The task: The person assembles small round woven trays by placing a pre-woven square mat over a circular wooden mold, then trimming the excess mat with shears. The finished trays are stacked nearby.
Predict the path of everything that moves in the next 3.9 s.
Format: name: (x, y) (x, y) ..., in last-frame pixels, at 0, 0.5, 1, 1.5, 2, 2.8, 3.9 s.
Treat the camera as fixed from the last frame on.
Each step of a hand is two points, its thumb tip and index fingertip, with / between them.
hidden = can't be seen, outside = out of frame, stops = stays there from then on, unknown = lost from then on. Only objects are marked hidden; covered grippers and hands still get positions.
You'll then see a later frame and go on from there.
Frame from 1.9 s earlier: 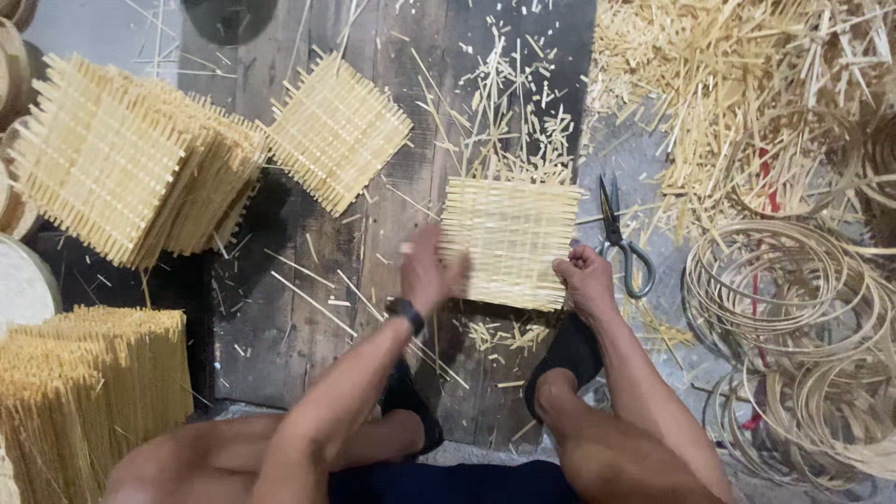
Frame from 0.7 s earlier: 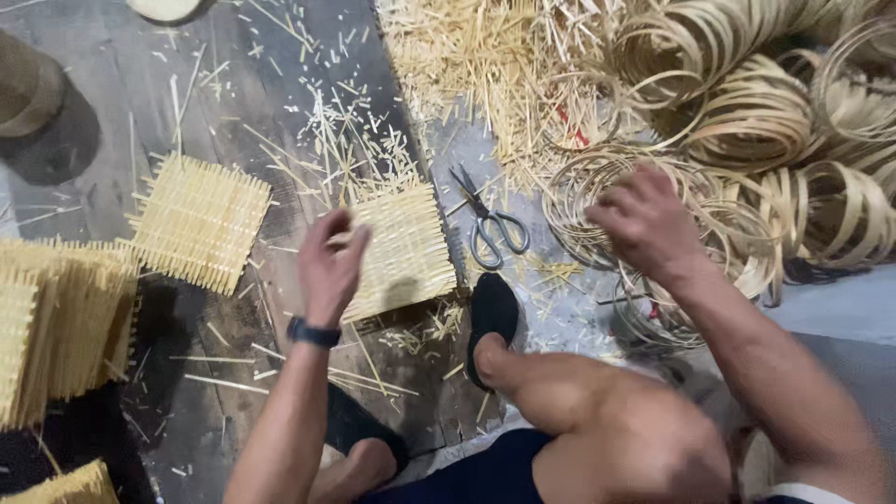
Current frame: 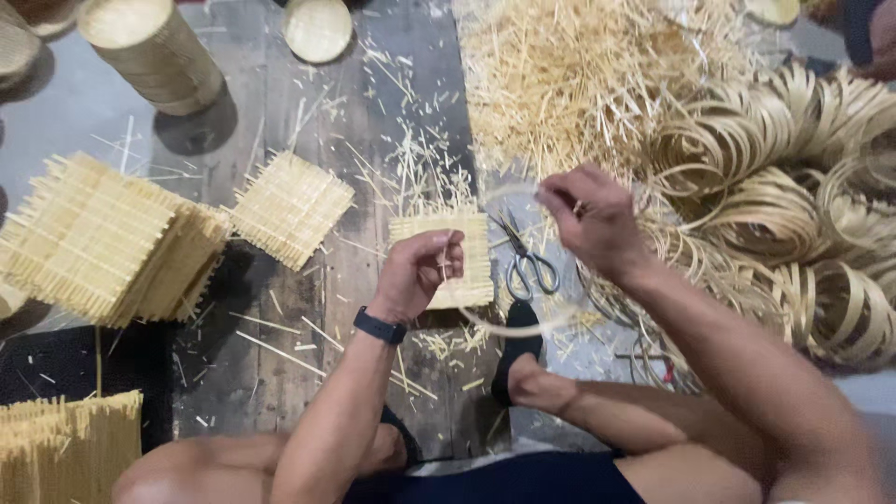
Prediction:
thin bamboo hoop: (515, 260) (506, 327) (459, 249) (465, 262) (457, 250) (439, 283) (451, 282)
left hand: (440, 230)/(461, 232) (464, 193)/(487, 246) (406, 201)/(433, 232) (399, 208)/(417, 222) (382, 201)/(387, 220) (396, 285)/(391, 278) (409, 282)/(405, 278)
right hand: (540, 196)/(543, 194) (474, 264)/(487, 262) (471, 260)/(487, 254) (513, 203)/(500, 191) (520, 207)/(500, 192) (478, 274)/(483, 264) (492, 267)/(497, 268)

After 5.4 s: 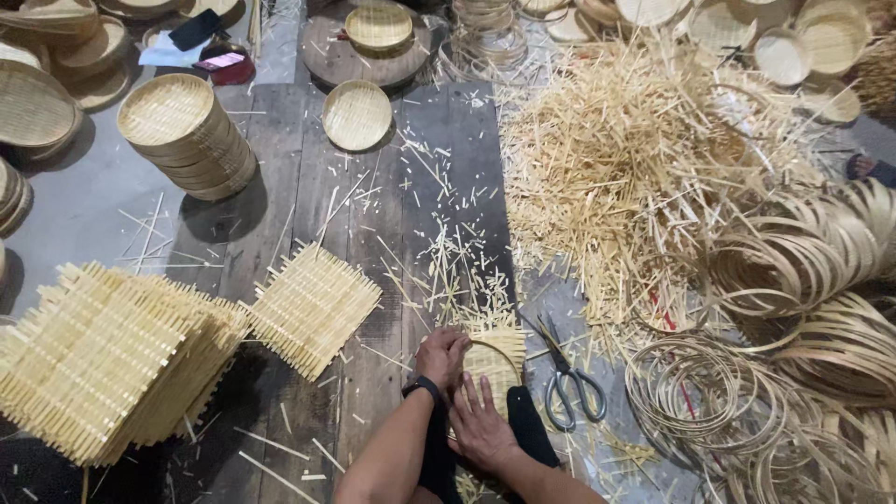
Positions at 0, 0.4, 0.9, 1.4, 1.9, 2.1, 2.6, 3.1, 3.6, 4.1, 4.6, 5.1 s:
woven bamboo mat (tray body): (484, 370) (485, 376) (483, 376) (476, 402) (470, 408) (464, 410) (471, 383) (471, 390) (485, 393) stops
thin bamboo hoop: (480, 378) (480, 382) (478, 381) (475, 405) (468, 410) (462, 411) hidden hidden hidden hidden hidden hidden
round dark wooden mold: hidden hidden hidden hidden hidden hidden hidden (467, 396) (476, 408) (483, 410) (477, 402) (478, 388)
large metal shears: (564, 372) (564, 372) (564, 372) (564, 372) (564, 372) (564, 372) (564, 372) (564, 372) (564, 372) (564, 372) (547, 380) (557, 396)
left hand: (465, 341)/(463, 338) (466, 343)/(461, 338) (466, 338)/(455, 333) (465, 349)/(459, 355) (429, 373)/(420, 380) (426, 372)/(424, 378) (445, 359)/(431, 340) (460, 442)/(474, 427) (404, 410)/(401, 395) (435, 411)/(427, 394) (499, 439)/(472, 384) (498, 422)/(469, 369)
right hand: (449, 443)/(452, 400) (446, 436)/(449, 400) (447, 433)/(446, 396) (475, 345)/(479, 356) (435, 353)/(448, 347) (432, 357)/(447, 345) (632, 375)/(643, 370) (502, 410)/(508, 377) (461, 437)/(454, 382) (471, 420)/(469, 376) (558, 407)/(582, 385) (558, 436)/(567, 432)

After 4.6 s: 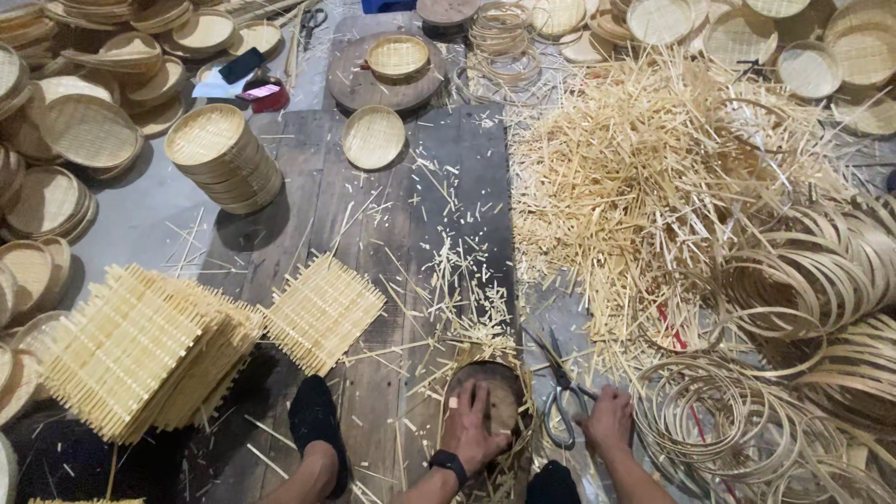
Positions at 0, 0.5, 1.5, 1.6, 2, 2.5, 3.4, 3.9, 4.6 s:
woven bamboo mat (tray body): (487, 392) (487, 392) (486, 386) (488, 387) (487, 392) (488, 391) (486, 402) (484, 406) (482, 413)
round dark wooden mold: (486, 402) (487, 388) (484, 394) (486, 395) (486, 400) (485, 404) (481, 416) (479, 420) (477, 426)
large metal shears: (564, 386) (574, 403) (550, 421) (547, 409) (550, 406) (554, 412) (545, 413) (563, 414) (528, 411)
left hand: (505, 439)/(482, 383) (505, 423)/(480, 368) (510, 423)/(476, 370) (511, 424)/(477, 369) (508, 436)/(482, 372) (496, 444)/(487, 381) (500, 459)/(486, 390) (493, 461)/(491, 394) (488, 463)/(479, 398)
right hand: (574, 414)/(602, 394) (572, 444)/(582, 441) (546, 440)/(569, 443) (552, 434)/(569, 430) (559, 430)/(576, 420) (575, 429)/(580, 424) (560, 432)/(571, 420) (565, 436)/(592, 433) (544, 428)/(563, 427)

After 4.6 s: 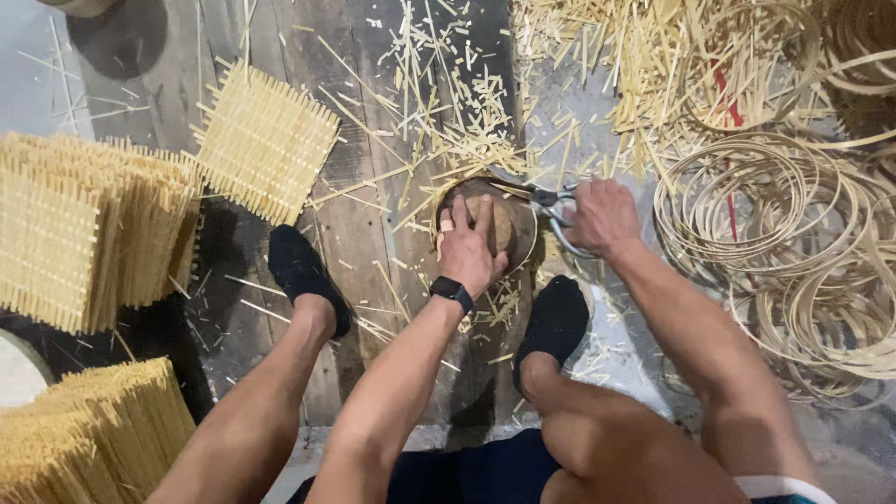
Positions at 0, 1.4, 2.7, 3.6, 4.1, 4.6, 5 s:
woven bamboo mat (tray body): (486, 224) (473, 231) (473, 238) hidden hidden hidden hidden
round dark wooden mold: (486, 227) (474, 233) (471, 240) stops
large metal shears: (547, 199) (557, 212) (549, 215) (554, 229) (554, 218) (541, 207) (538, 209)
left hand: (502, 261)/(485, 197) (501, 265)/(475, 198) (479, 285)/(503, 227) (503, 284)/(506, 222) (473, 291)/(512, 247) (455, 295)/(506, 263) (451, 298)/(506, 261)
right hand: (566, 213)/(590, 208) (571, 226)/(595, 211) (562, 229)/(586, 213) (567, 249)/(595, 232) (568, 241)/(592, 214) (560, 225)/(583, 210) (561, 219)/(582, 218)

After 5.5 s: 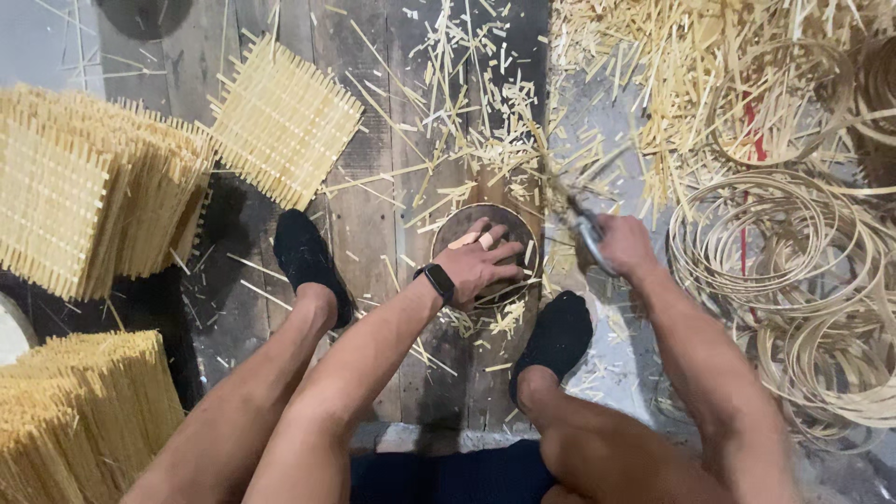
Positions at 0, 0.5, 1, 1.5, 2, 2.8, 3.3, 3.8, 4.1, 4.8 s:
woven bamboo mat (tray body): hidden hidden hidden hidden hidden hidden hidden (536, 222) (484, 231) (451, 225)
round dark wooden mold: (484, 253) (493, 260) (493, 260) (514, 267) (518, 256) (514, 233) (507, 234) (540, 247) (550, 265) (601, 220)
large metal shears: (582, 221) (619, 242) (633, 258) (613, 270) stops
left hand: (461, 306)/(519, 274) (581, 220)/(584, 181) (544, 197)/(538, 185) (520, 210)/(515, 207) (490, 210)/(485, 208) (475, 253)/(480, 258) (487, 267)/(488, 274) (513, 234)/(508, 225) (439, 199)/(423, 178) (399, 229)/(403, 227)
right hand: (582, 246)/(595, 240) (624, 280)/(570, 277) (610, 274)/(624, 273) (553, 248)/(556, 251) (558, 251)/(561, 253) (555, 258)/(552, 268) (544, 261)/(543, 265) (531, 245)/(557, 210) (576, 271)/(568, 234) (571, 236)/(627, 190)

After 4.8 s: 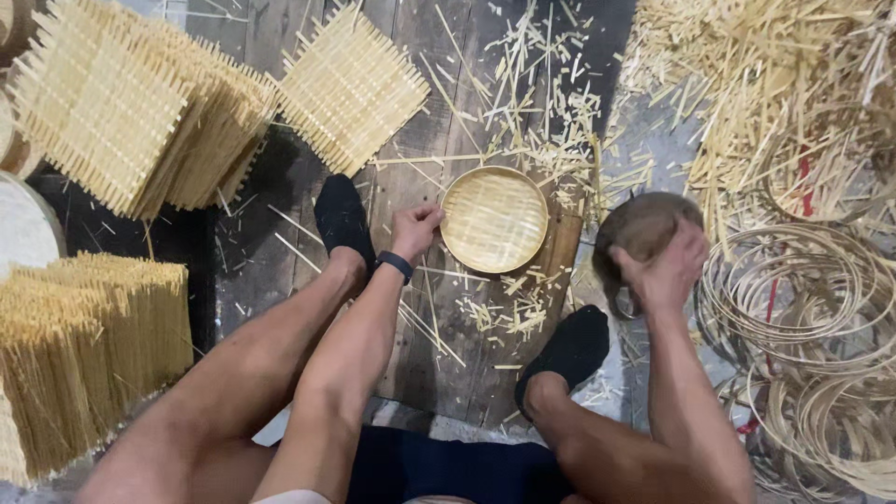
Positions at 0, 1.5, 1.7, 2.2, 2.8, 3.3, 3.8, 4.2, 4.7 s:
woven bamboo mat (tray body): (493, 220) (498, 226) (500, 227) (498, 228) (498, 231) (498, 190) outside stops
round dark wooden mold: (647, 241) (666, 232) (666, 232) (666, 232) (666, 232) (666, 232) (687, 227) (642, 221) (492, 227)
left hand: (441, 214)/(444, 213) (444, 228)/(443, 213) (445, 228)/(448, 216) (446, 212)/(451, 212) (443, 204)/(447, 211) (455, 207)/(463, 206) (513, 242)/(510, 232) (527, 231)/(522, 223) (410, 177)/(410, 180)
right hand: (613, 250)/(681, 215) (544, 245)/(549, 235) (545, 245)/(548, 236) (542, 244)/(545, 237) (547, 242)/(550, 239) (596, 285)/(590, 285) (644, 248)/(705, 210) (675, 230)/(658, 230) (556, 262)/(553, 255)

